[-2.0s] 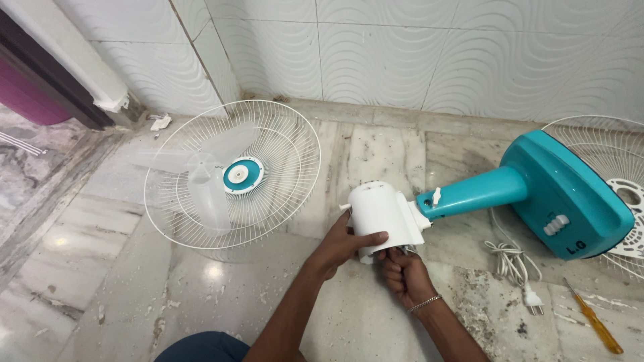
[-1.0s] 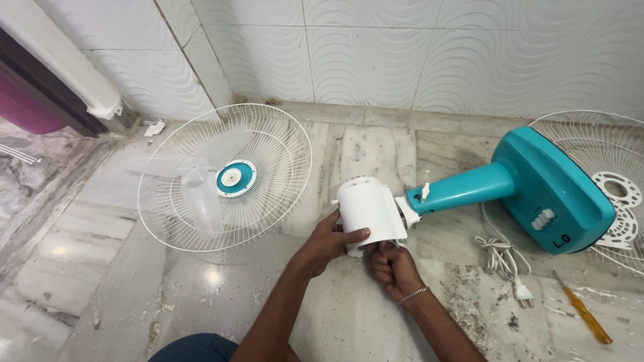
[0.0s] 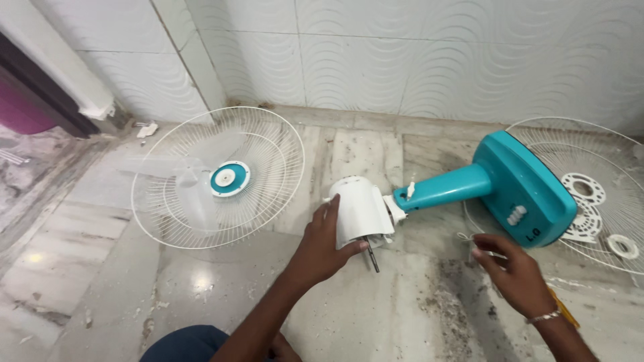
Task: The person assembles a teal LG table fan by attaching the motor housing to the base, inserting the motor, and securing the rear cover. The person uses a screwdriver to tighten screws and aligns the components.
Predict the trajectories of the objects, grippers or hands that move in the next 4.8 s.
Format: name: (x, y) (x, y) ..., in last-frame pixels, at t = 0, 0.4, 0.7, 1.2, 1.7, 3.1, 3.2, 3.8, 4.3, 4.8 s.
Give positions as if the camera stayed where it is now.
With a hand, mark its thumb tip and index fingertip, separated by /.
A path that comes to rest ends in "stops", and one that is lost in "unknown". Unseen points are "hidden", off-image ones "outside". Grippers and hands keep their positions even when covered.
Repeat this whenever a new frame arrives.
bundled white power cord with plug: (473, 248) (478, 245) (475, 252) (476, 276) (508, 280) stops
yellow-handled screwdriver: (563, 310) (563, 310) (563, 310) (563, 310) (563, 310) (563, 310) (563, 310) (597, 258) (495, 253) (469, 251)
left hand: (366, 246)/(333, 197) (392, 256)/(366, 201) (377, 249)/(367, 199) (369, 249)/(364, 197) (366, 243)/(364, 195) (365, 242)/(362, 190) (364, 243)/(361, 190) (367, 246)/(360, 191) (359, 244)/(361, 192) (364, 245)/(360, 193)
right hand: (476, 253)/(477, 240) (471, 257)/(478, 232) (466, 262)/(469, 244) (465, 294)/(472, 284) (469, 278)/(483, 261) (585, 254)/(585, 256) (560, 276)/(570, 274) (598, 253)/(609, 253) (492, 254)/(500, 245) (464, 255)/(470, 243)

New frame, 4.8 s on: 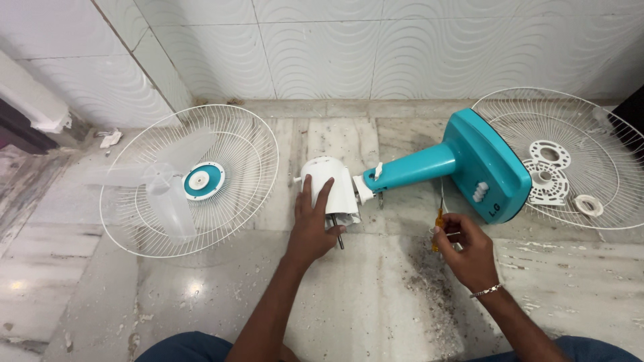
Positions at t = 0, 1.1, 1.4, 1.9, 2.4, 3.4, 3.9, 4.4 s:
yellow-handled screwdriver: (439, 227) (434, 229) (434, 229) (432, 229) (433, 229) (432, 229) (430, 222) (425, 237)
left hand: (341, 233)/(331, 182) (326, 237)/(332, 183) (332, 228)/(333, 180) (338, 233)/(333, 181) (324, 234)/(333, 182) (335, 230)/(334, 181) (349, 222)/(333, 182) (327, 221)/(334, 180)
right hand: (436, 232)/(441, 220) (433, 233)/(438, 222) (433, 234)/(437, 222) (431, 234)/(437, 223) (433, 234)/(437, 223) (431, 236)/(435, 223) (427, 224)/(433, 216) (421, 235)/(434, 227)

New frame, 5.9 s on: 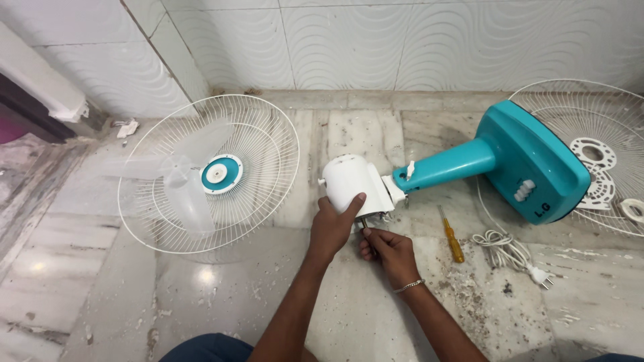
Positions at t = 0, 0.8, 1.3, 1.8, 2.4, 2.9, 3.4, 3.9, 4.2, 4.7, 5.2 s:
white fan motor housing: (357, 187) (358, 187) (361, 187) (353, 192) (357, 189) (358, 193) (361, 195) (363, 193) (361, 195) (362, 199) (362, 200)
yellow-handled screwdriver: (452, 239) (452, 239) (452, 239) (452, 239) (452, 239) (452, 239) (452, 239) (450, 236) (450, 233) (451, 218) (449, 233)
left hand: (362, 197)/(333, 203) (367, 198)/(329, 196) (372, 199)/(330, 198) (366, 198)/(325, 193) (363, 194)/(332, 189) (364, 196)/(325, 194) (401, 262)/(351, 191) (391, 261)/(373, 198) (391, 272)/(362, 196) (318, 201)/(308, 208) (324, 184)/(323, 215)
right hand: (367, 233)/(360, 237) (365, 237)/(357, 233) (361, 240)/(357, 237) (444, 167)/(438, 180) (417, 167)/(407, 174) (418, 178)/(404, 187) (463, 251)/(463, 239) (453, 248)/(455, 232) (452, 247)/(456, 229) (453, 235)/(454, 218) (453, 251)/(458, 238)

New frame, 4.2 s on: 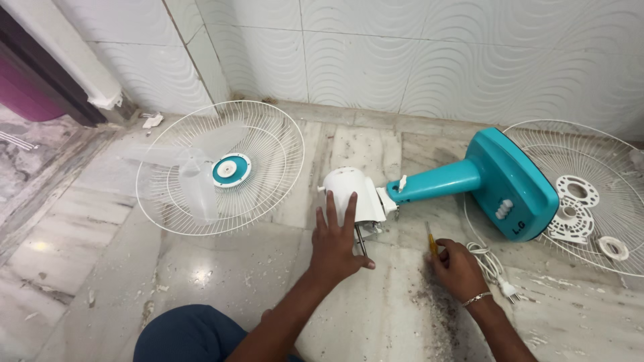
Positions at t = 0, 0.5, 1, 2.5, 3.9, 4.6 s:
yellow-handled screwdriver: (433, 245) (432, 228) (432, 244) (554, 291) hidden (550, 301)
left hand: (371, 270)/(352, 197) (312, 196)/(302, 201) (319, 181)/(315, 209) (373, 251)/(377, 213) (364, 232)/(363, 227) (360, 218)/(355, 198)
right hand: (433, 258)/(439, 242) (432, 243)/(435, 229) (433, 261)/(439, 250) (560, 309)/(566, 299) (526, 231)/(580, 223) (467, 236)/(484, 231)

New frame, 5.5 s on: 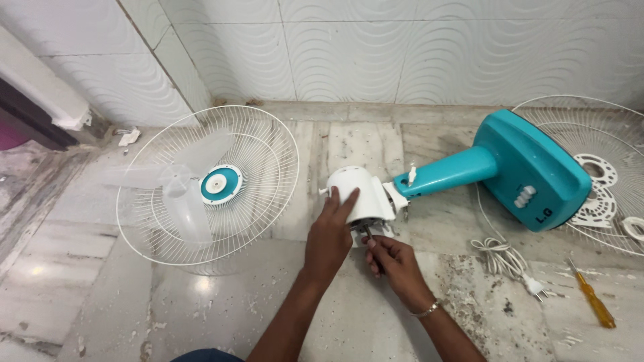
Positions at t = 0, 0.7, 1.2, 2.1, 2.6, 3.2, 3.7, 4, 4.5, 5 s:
white fan motor housing: (359, 197) (372, 224) (370, 216) (373, 215) (371, 216) (375, 228) (369, 222) (368, 218) stops
left hand: (342, 222)/(355, 186) (370, 210)/(351, 195) (382, 256)/(349, 189) (378, 255)/(356, 187) (395, 246)/(347, 188) (390, 277)/(352, 197) (375, 264)/(359, 193) (400, 258)/(382, 214) (392, 227)/(383, 219) (387, 224)/(384, 213)
right hand: (372, 242)/(361, 244) (382, 223)/(378, 224) (382, 225)/(385, 214) (380, 212)/(379, 210) (386, 231)/(390, 218) (390, 220)/(381, 216) (382, 217)/(380, 210) (392, 219)/(394, 205) (462, 225)/(460, 217) (442, 241)/(443, 215)

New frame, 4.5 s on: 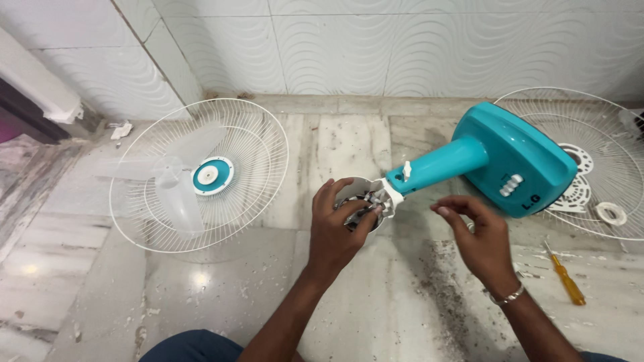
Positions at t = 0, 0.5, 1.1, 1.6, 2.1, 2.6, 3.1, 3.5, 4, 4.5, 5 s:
white fan motor housing: (357, 205) (358, 206) (349, 205) (348, 203) (340, 201) stops
round white slotted motor cover: (575, 194) (575, 194) (575, 194) (575, 194) (575, 194) (567, 179) outside (616, 188) (474, 197) (447, 194) (431, 176)
left hand: (375, 214)/(367, 207) (371, 211)/(368, 200) (371, 209)/(364, 191) (379, 211)/(370, 176) (504, 197)/(498, 162) (517, 182)/(511, 152) (509, 198)/(507, 163) (451, 223)/(451, 195) (432, 198)/(423, 163) (412, 186)/(414, 166) (410, 199)/(400, 189)
right hand: (443, 211)/(441, 204) (424, 227)/(425, 202) (519, 210)/(524, 194) (615, 204)/(617, 199) (603, 188)/(609, 183) (563, 186)/(569, 178) outside (638, 198)/(627, 190) (474, 206)/(510, 184) (488, 201)/(505, 158) (427, 218)/(465, 156)

